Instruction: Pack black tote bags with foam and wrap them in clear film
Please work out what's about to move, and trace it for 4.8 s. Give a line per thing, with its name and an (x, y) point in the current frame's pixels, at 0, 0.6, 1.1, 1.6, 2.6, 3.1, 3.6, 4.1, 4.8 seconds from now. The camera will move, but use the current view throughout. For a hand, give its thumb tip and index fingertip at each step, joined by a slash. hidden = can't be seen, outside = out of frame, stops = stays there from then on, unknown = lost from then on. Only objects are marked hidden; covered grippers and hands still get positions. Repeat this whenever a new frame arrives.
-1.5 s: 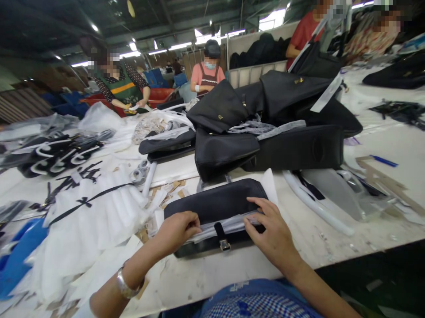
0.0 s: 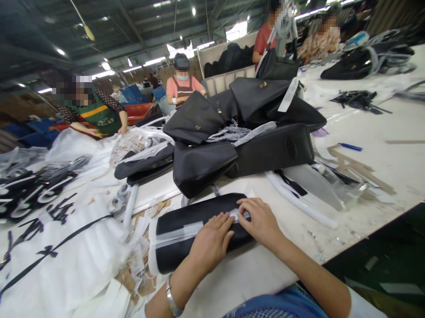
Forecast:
black tote bag with film-wrapped handles: (198, 231) (198, 230) (199, 234) (200, 232) (202, 225) (202, 223) (201, 225) (203, 226) (204, 234)
white foam sheet: (153, 245) (259, 206) (261, 209) (259, 209) (259, 210) (258, 210) (259, 209) (261, 209) (258, 206)
left hand: (232, 233)/(235, 218) (242, 254)/(242, 227) (244, 257)/(243, 230) (244, 259)/(243, 230) (243, 260)/(242, 231) (241, 257)/(242, 231) (244, 259)/(242, 230) (245, 259)/(243, 229) (248, 251)/(241, 227)
right hand: (241, 212)/(241, 214) (344, 181)/(340, 171) (323, 171)/(330, 179) (351, 171)/(357, 175) (379, 204)/(377, 210) (354, 178)/(354, 181) (361, 169)/(353, 172) (383, 197)/(377, 202) (297, 223)/(297, 226)

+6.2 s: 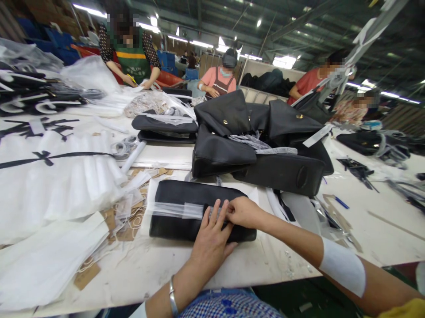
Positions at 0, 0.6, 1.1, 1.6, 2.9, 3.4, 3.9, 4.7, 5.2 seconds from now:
black tote bag with film-wrapped handles: (199, 212) (200, 213) (201, 213) (202, 214) hidden (213, 230) (213, 246) (210, 252) (206, 241)
white foam sheet: (253, 198) (254, 193) (257, 197) (258, 212) hidden (286, 226) (301, 269) hidden hidden
right hand: (226, 215)/(231, 220) (226, 216)/(245, 226) (242, 217)/(255, 231) (260, 208)/(271, 221) unknown

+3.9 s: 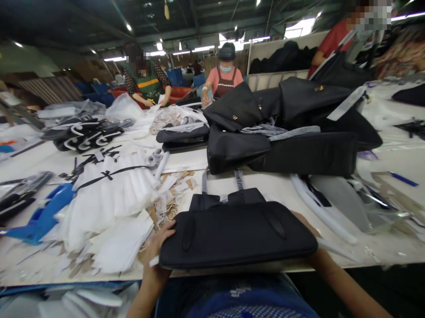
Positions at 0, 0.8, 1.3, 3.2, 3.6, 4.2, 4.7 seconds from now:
black tote bag with film-wrapped handles: (236, 231) (233, 236) (229, 227) hidden (217, 217) (220, 227) (219, 226)
black leather tote bag: (236, 148) (236, 148) (236, 148) (254, 68) (257, 110) stops
white foam sheet: (327, 247) hidden hidden hidden hidden hidden (285, 235)
left hand: (173, 244)/(173, 232) (203, 240)/(204, 218) (203, 227)/(202, 214) unknown

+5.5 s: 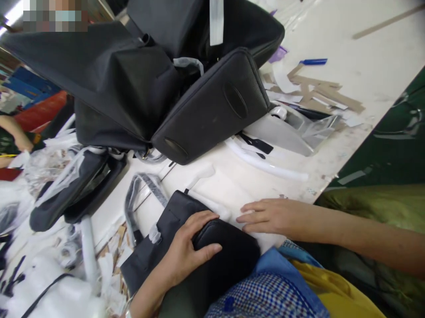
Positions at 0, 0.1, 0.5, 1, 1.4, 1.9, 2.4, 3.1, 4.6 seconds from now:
black tote bag with film-wrapped handles: (189, 256) (190, 253) (192, 247) (184, 243) (180, 244) (181, 248) (182, 244) (183, 242) (176, 262)
white foam sheet: (262, 237) (261, 234) (259, 232) (249, 237) (251, 234) (234, 226) (227, 228) (227, 223) (215, 226)
left hand: (220, 245)/(218, 218) (219, 246)/(218, 221) (217, 250)/(218, 228) (217, 253)/(218, 231) (219, 255)/(219, 230) (218, 255)/(216, 229) (221, 244)/(217, 222) (214, 221)/(220, 204) (203, 260)/(203, 242)
right hand: (265, 223)/(243, 234) (262, 223)/(244, 234) (258, 223)/(241, 235) (257, 227)/(235, 231) (254, 224)/(236, 230) (238, 228)/(239, 228) (234, 236)/(235, 245) (239, 253)/(235, 230) (231, 238)/(232, 245)

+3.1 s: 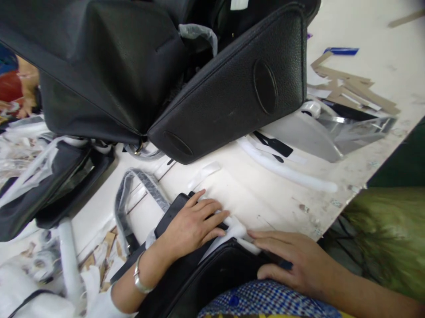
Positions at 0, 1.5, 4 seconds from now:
black tote bag with film-wrapped handles: (189, 261) (182, 289) outside
white foam sheet: (240, 237) (228, 241) hidden
left hand: (225, 234)/(231, 214) (216, 286)/(214, 263) unknown
right hand: (258, 275)/(249, 244) (250, 260)/(247, 263) outside/(66, 315)

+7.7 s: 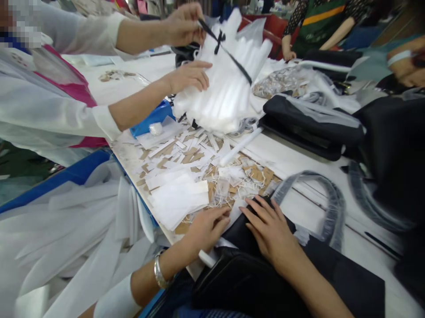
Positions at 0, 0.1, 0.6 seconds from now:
white foam sheet: (222, 237) (226, 226) (245, 212)
left hand: (227, 219)/(233, 210) (233, 216)/(236, 204) (246, 218)/(249, 205)
right hand: (250, 221)/(239, 207) (252, 219)/(241, 207) (256, 224)/(251, 224)

